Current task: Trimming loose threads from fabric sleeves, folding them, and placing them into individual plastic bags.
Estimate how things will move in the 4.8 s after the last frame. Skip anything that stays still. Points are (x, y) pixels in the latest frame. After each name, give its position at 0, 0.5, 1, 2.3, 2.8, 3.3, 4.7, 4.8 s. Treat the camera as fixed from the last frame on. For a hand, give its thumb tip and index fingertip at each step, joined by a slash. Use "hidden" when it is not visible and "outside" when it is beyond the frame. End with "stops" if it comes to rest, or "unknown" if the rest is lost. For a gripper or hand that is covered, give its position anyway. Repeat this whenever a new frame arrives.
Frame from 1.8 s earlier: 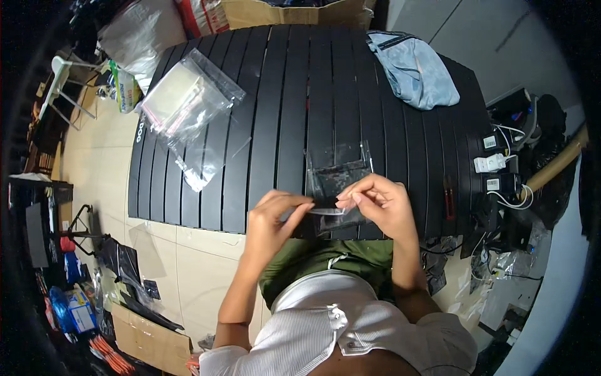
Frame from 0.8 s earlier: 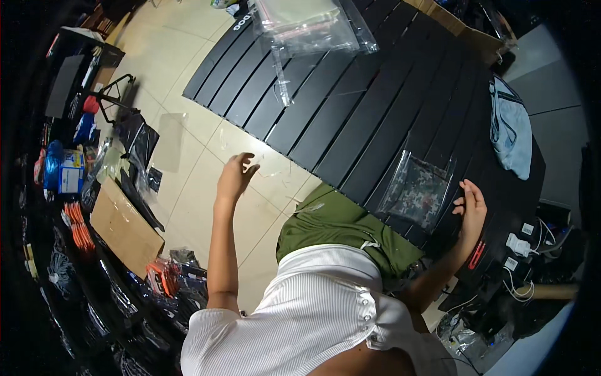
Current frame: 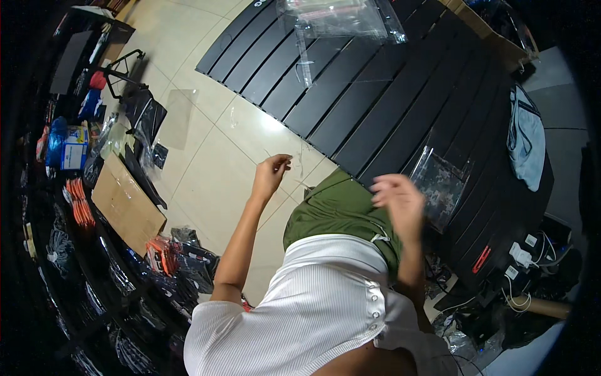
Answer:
thin clear adhesive backing strip: (293, 166) (278, 159) hidden hidden hidden hidden hidden hidden
left hand: (289, 162)/(289, 159) (255, 163)/(263, 152) (253, 156)/(272, 152) (430, 136)/(422, 141) (433, 128)/(428, 131) (429, 126)/(427, 129) (417, 150)/(423, 146) (416, 150)/(420, 147)
right hand: (386, 184)/(379, 182) (305, 195)/(297, 185) (282, 198)/(286, 167) (467, 171)/(464, 169) (469, 175)/(465, 172) (468, 176)/(465, 173) (462, 194)/(463, 189) (462, 195)/(463, 189)

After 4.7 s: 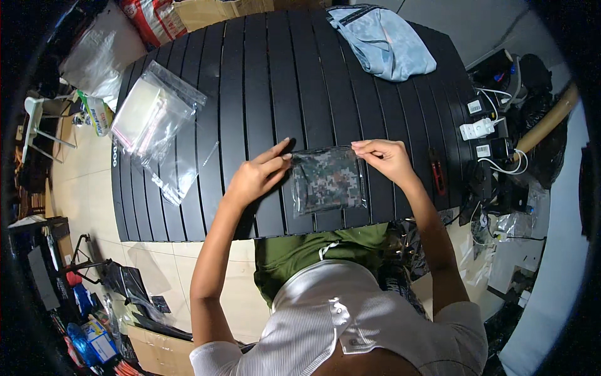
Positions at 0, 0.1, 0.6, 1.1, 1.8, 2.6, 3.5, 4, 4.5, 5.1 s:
camouflage sleeve in clear plastic bag: (328, 180) (328, 181) (328, 181) (328, 180) (328, 181) (330, 181) (346, 158) (346, 158) (346, 158) (350, 161)
left hand: (285, 168)/(287, 160) (285, 169)/(286, 163) (281, 173)/(281, 172) (283, 172)/(280, 173) (330, 183)/(317, 152) (310, 188)/(288, 147) (274, 169)/(281, 160) (339, 157)/(337, 132) (338, 160)/(336, 135) (327, 176)/(316, 145)
right hand: (362, 153)/(358, 150) (363, 154)/(359, 150) (363, 157)/(360, 153) (366, 164)/(358, 158) (339, 195)/(335, 159) (358, 187)/(355, 152) (405, 182)/(404, 171) (351, 160)/(356, 130) (351, 162)/(358, 132) (374, 161)/(385, 144)

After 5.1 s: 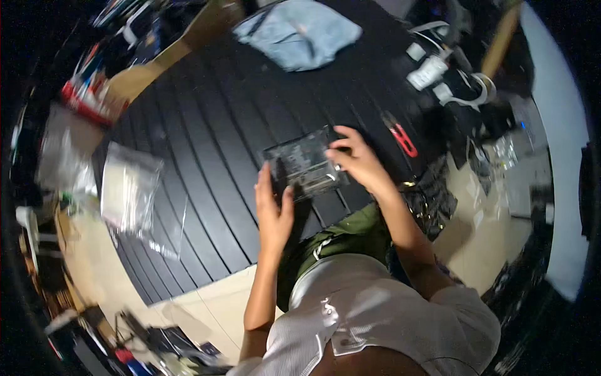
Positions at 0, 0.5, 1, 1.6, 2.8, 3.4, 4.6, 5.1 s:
camouflage sleeve in clear plastic bag: (303, 165) (389, 197) (416, 194) hidden hidden hidden hidden hidden
light blue fabric sleeve with dark cuff: (299, 35) (299, 35) (299, 35) (299, 35) (302, 1) (310, 29) (303, 159) (283, 179)
left hand: (286, 189)/(264, 166) (361, 192)/(345, 158) (406, 196)/(406, 176) (252, 183)/(245, 168) (183, 241)/(170, 230) (287, 156)/(213, 116) (226, 170)/(226, 164) (175, 218)/(178, 216)
right hand: (326, 154)/(334, 131) (419, 187)/(413, 173) (426, 213)/(432, 208) (461, 129)/(475, 123) outside unknown

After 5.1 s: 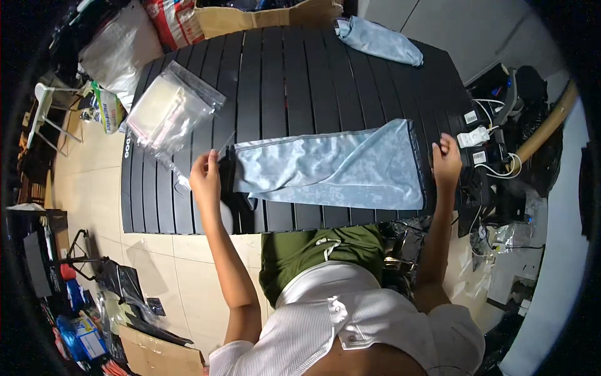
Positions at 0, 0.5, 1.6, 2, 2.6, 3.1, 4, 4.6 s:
light blue fabric sleeve with dark cuff: (329, 169) (332, 166) (338, 147) (345, 147) (340, 148) stops
red thread snips: hidden hidden (474, 151) (432, 172) (348, 209) (340, 206) (341, 203) (360, 191)
left hand: (212, 152)/(214, 154) (226, 158)/(217, 148) (303, 199)/(290, 162) (314, 195)/(307, 172) (316, 205)/(310, 179) (320, 204)/(311, 180) stops
right hand: (436, 144)/(442, 138) (435, 178)/(442, 179) (461, 143)/(468, 149) (354, 195)/(357, 197) (332, 212)/(344, 207) (329, 210)/(344, 210) (329, 208)/(345, 210) (346, 194)/(358, 199)

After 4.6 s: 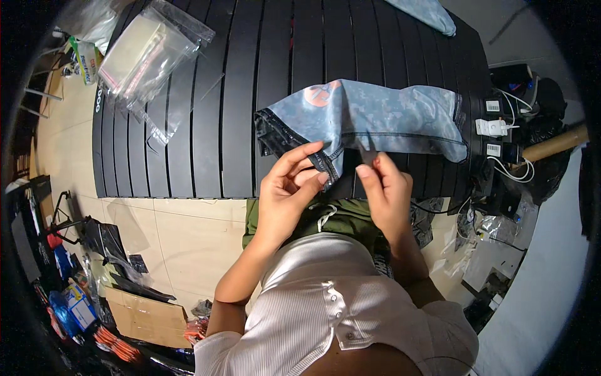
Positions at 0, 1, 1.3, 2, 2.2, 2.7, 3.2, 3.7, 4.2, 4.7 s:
light blue fabric sleeve with dark cuff: (362, 118) (367, 119) (350, 123) (327, 134) (328, 137) (323, 140) (344, 139) (354, 137) stops
red thread snips: (371, 163) (470, 148) (473, 146) (481, 138) (469, 150) (465, 141) (495, 122) (361, 190) (348, 186) (356, 186)
left hand: (326, 179)/(316, 143) (283, 157)/(277, 137) (193, 117)/(198, 99) (164, 130)/(156, 87) (203, 162)/(192, 107) (217, 189)/(195, 122) (273, 172)/(274, 148) (319, 181)/(311, 150) (321, 191)/(298, 147) (319, 190)/(294, 144)
right hand: (357, 166)/(370, 173) (461, 135)/(472, 146) (471, 134)/(477, 149) (472, 120)/(483, 133) (463, 134)/(471, 142) (460, 125)/(466, 136) (488, 110)/(486, 113) (349, 197)/(364, 191) (330, 201)/(354, 194) (338, 200)/(363, 196)

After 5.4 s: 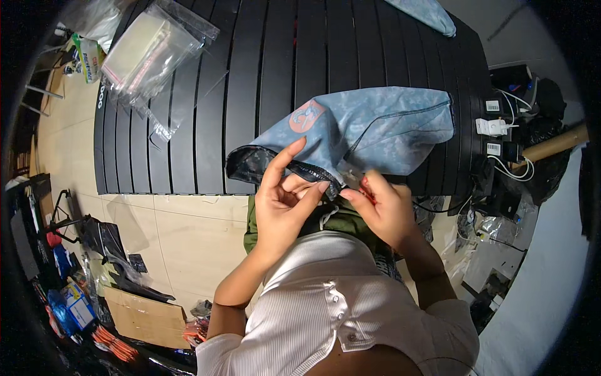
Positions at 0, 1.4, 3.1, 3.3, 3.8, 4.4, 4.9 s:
light blue fabric sleeve with dark cuff: (353, 132) (353, 132) (340, 135) (336, 112) (416, 42) (364, 98) (367, 147)
red thread snips: (362, 190) (347, 186) (440, 95) (458, 101) hidden hidden hidden
left hand: (323, 188)/(295, 140) (321, 189)/(290, 139) (202, 137)/(199, 116) (148, 163)/(146, 136) (389, 241)/(401, 220) (271, 134)/(256, 129) (241, 138)/(245, 157)
right hand: (341, 197)/(367, 194) (327, 204)/(359, 196) (430, 91)/(441, 106) (454, 80)/(466, 101) unknown

